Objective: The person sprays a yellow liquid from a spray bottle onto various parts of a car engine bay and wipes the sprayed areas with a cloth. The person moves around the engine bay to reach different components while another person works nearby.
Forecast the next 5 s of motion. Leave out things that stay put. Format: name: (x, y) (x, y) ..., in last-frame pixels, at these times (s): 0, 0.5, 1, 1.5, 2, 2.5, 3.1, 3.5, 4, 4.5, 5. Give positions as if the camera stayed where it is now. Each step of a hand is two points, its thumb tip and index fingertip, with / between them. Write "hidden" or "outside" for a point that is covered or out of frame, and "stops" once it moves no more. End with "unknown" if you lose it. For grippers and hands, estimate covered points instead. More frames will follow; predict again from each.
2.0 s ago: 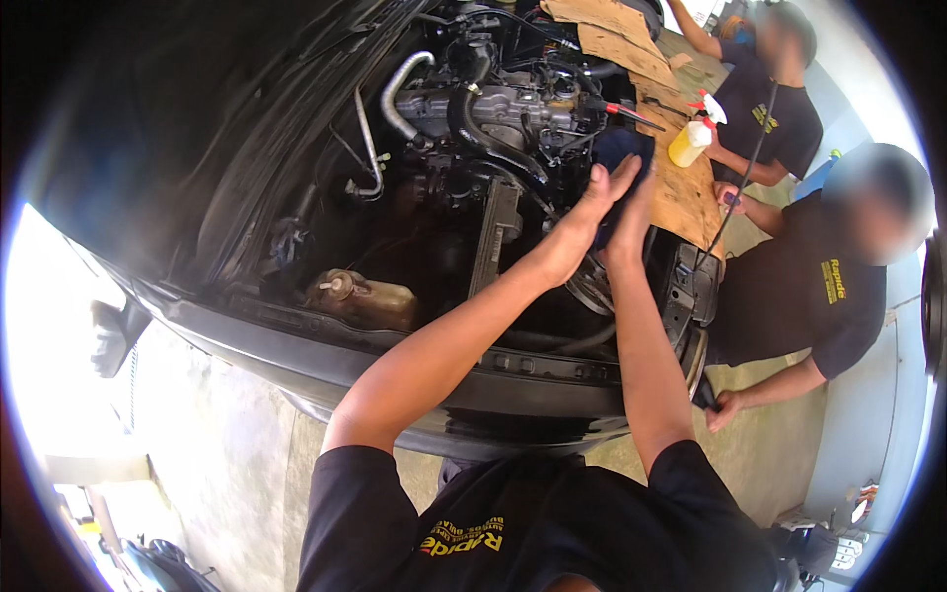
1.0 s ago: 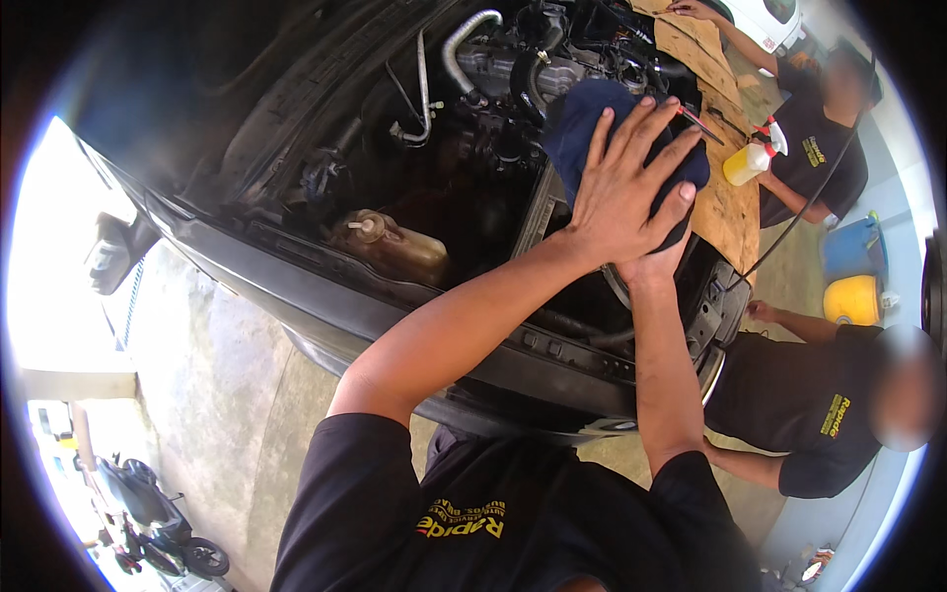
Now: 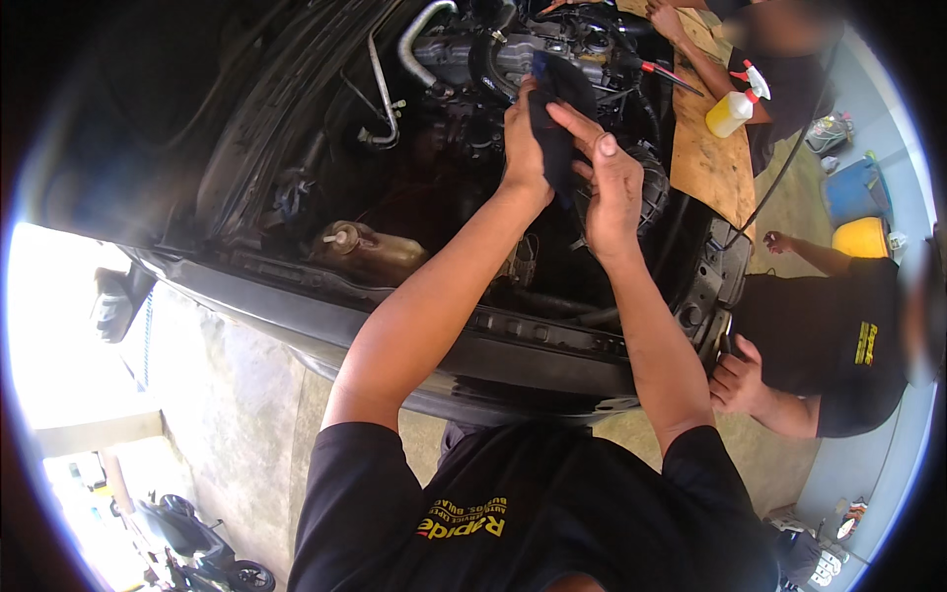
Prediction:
dark blue cloth: (559, 110) (610, 125) (629, 131) (689, 151) (718, 179) (632, 219) stops
spray bottle of yellow liquid: (731, 111) (731, 111) (731, 111) (731, 111) (731, 111) (731, 111) (727, 108) (717, 109) (662, 100) (552, 292) (368, 404)
left hand: (528, 77)/(567, 99) (611, 107)/(611, 122) (643, 118)/(645, 128) (683, 188)/(687, 170) (684, 185)/(666, 174) (604, 169)/(598, 161) (610, 195)/(599, 188) (592, 205)/(588, 198) (593, 145)/(579, 87) (594, 330)/(530, 155) (433, 422)/(388, 279)
right hand: (609, 135)/(559, 110) (631, 137)/(624, 119) (625, 140)/(643, 111) (696, 146)/(681, 126) (701, 150)/(710, 144) (677, 154)/(682, 175) (728, 105)/(752, 121) (723, 86)/(741, 95) (673, 43)/(680, 42) (535, 218)/(564, 169) (380, 314)/(408, 294)

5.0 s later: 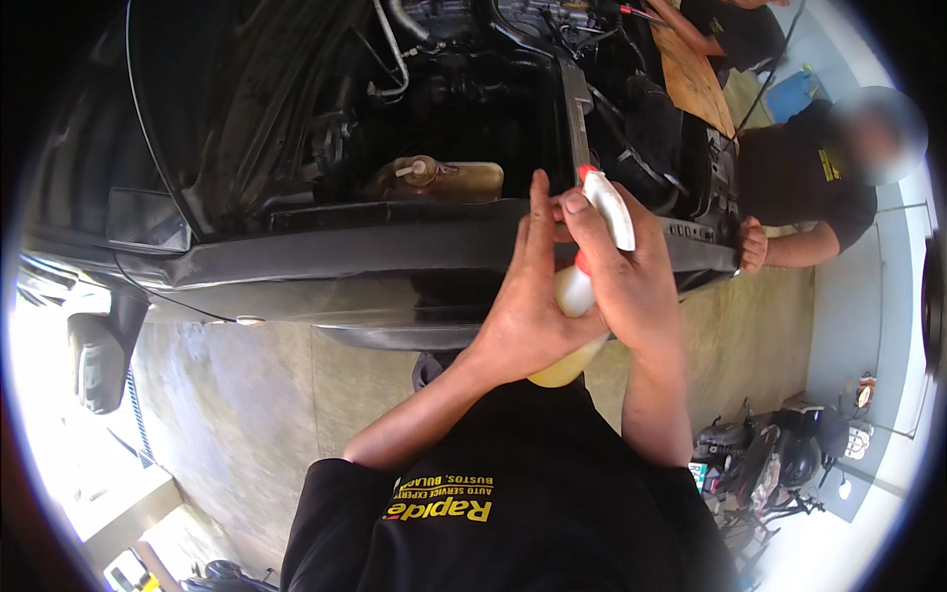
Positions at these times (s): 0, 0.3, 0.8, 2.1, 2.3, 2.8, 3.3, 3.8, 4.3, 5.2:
spray bottle of yellow liquid: (576, 300) (526, 313) (537, 299) (542, 303) (541, 303) (545, 302) (546, 303) (553, 305) (555, 308) (560, 291)
left hand: (617, 308)/(534, 178) (560, 312)/(529, 206) (568, 306)/(553, 202) (571, 309)/(551, 196) (572, 307)/(549, 195) (570, 306)/(556, 191) (569, 308)/(564, 202) (583, 308)/(581, 230) (580, 311)/(579, 242) (587, 257)/(574, 215)
right hand: (571, 199)/(565, 188) (532, 208)/(536, 220) (557, 204)/(558, 220) (563, 217)/(559, 222) (563, 215)/(563, 219) (569, 210)/(564, 231) (572, 219)/(570, 236) (572, 219)/(570, 235) (570, 216)/(573, 231) (523, 335)/(578, 261)

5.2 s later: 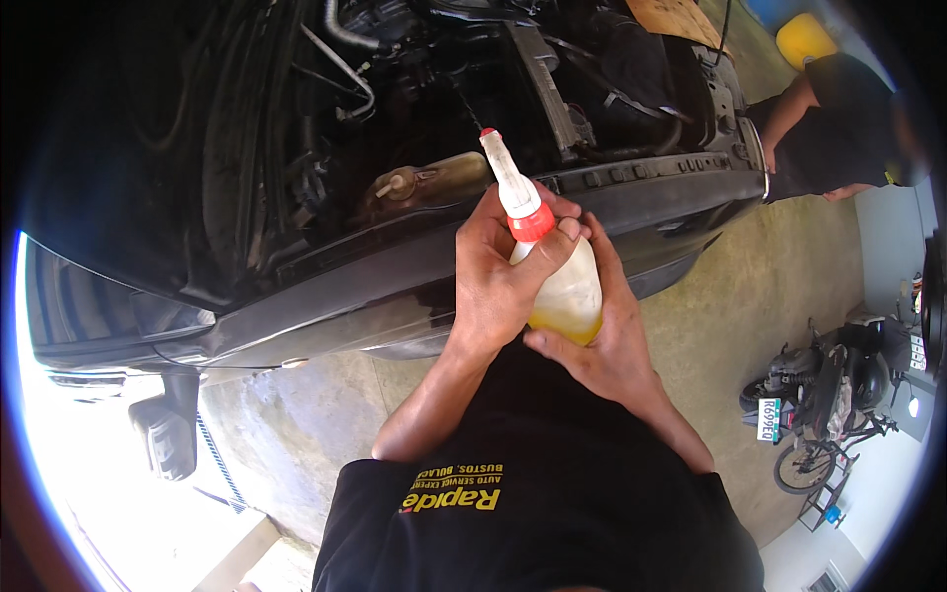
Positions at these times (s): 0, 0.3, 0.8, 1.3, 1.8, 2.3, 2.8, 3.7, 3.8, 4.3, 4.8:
spray bottle of yellow liquid: (556, 275) (572, 285) (566, 292) (567, 284) (561, 279) (550, 277) (563, 275) (638, 243) (655, 223) (619, 40) (630, 47)
left hand: (577, 231)/(554, 188) (600, 217)/(575, 199) (584, 211)/(557, 222) (583, 199)/(559, 207) (565, 196)/(547, 201) (543, 198)/(530, 204) (562, 184)/(549, 192) (675, 171)/(606, 133) (690, 142)/(640, 124) outside/(588, 10) outside/(589, 8)
right hand: (533, 327)/(576, 233) (545, 319)/(572, 261) (536, 330)/(556, 266) (536, 325)/(561, 264) (537, 323)/(558, 257) (532, 323)/(550, 255) (534, 318)/(556, 251) (603, 281)/(633, 212) (623, 257)/(654, 189) (630, 65)/(634, 31) (634, 69)/(622, 34)

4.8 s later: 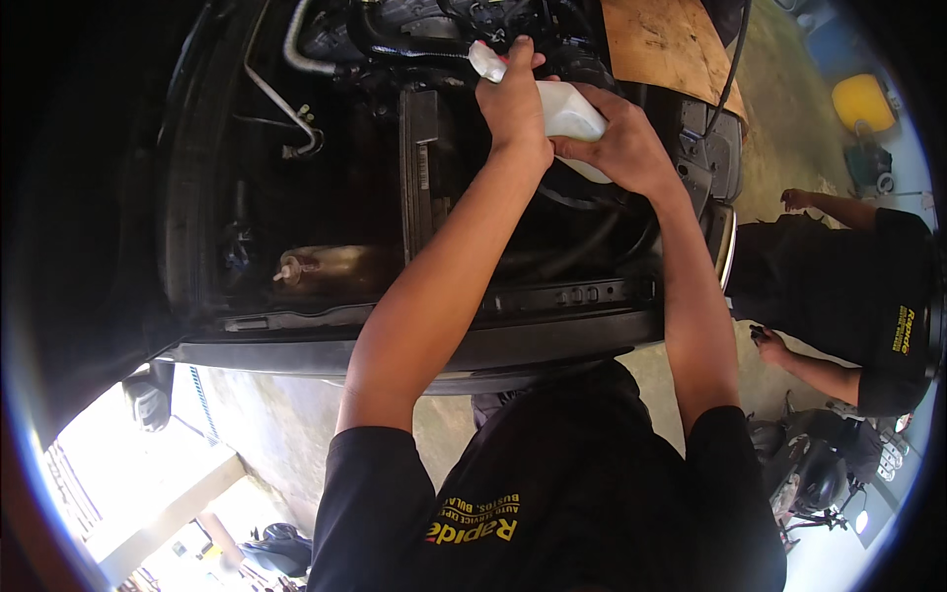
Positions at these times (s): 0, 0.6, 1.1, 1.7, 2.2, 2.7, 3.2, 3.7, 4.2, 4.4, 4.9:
spray bottle of yellow liquid: (562, 115) (568, 125) stops
left hand: (526, 44)/(523, 57) (533, 50)/(526, 65) (535, 52)/(530, 70) (535, 53)/(536, 71) (544, 49)/(543, 63) (532, 51)/(511, 59) (531, 47)/(522, 63) (523, 49)/(533, 71) (526, 48)/(536, 66) (525, 50)/(531, 70) (539, 47)/(528, 56)
right hand: (555, 151)/(561, 94) (557, 154)/(571, 105) (561, 159)/(571, 110) (559, 159)/(572, 113) (559, 157)/(574, 106) (557, 159)/(563, 103) stops

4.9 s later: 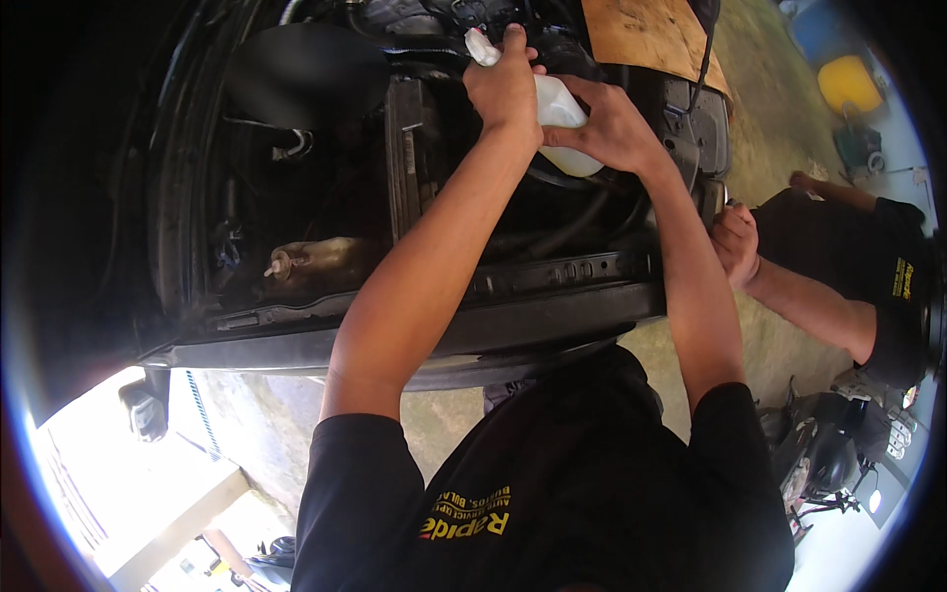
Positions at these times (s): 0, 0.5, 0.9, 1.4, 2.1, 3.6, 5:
spray bottle of yellow liquid: (556, 108) (557, 112) (558, 114) (553, 118) (483, 100) (552, 59) (538, 104)
left hand: (517, 30)/(507, 41) (523, 28)/(524, 49) (528, 29)/(530, 49) (520, 31)/(522, 57) outside/(479, 14) (570, 32)/(550, 39) (522, 35)/(528, 47)
right hand: (544, 139)/(546, 87) (540, 141)/(551, 94) (543, 143)/(560, 102) (537, 146)/(555, 107) (613, 181)/(624, 170) outside (533, 1)/(535, 1)

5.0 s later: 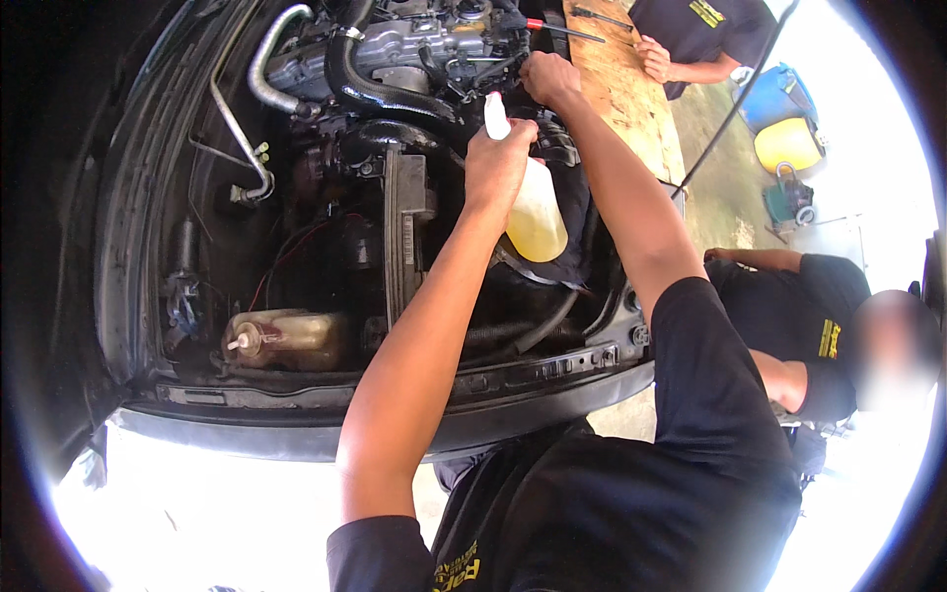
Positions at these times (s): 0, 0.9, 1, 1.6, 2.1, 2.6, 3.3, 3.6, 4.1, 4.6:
left hand: (532, 127)/(530, 136) (511, 128)/(514, 140) stops
right hand: (526, 76)/(527, 75) (517, 65)/(517, 69) (525, 68)/(524, 69) (520, 74)/(521, 76) (514, 67)/(517, 69) stops

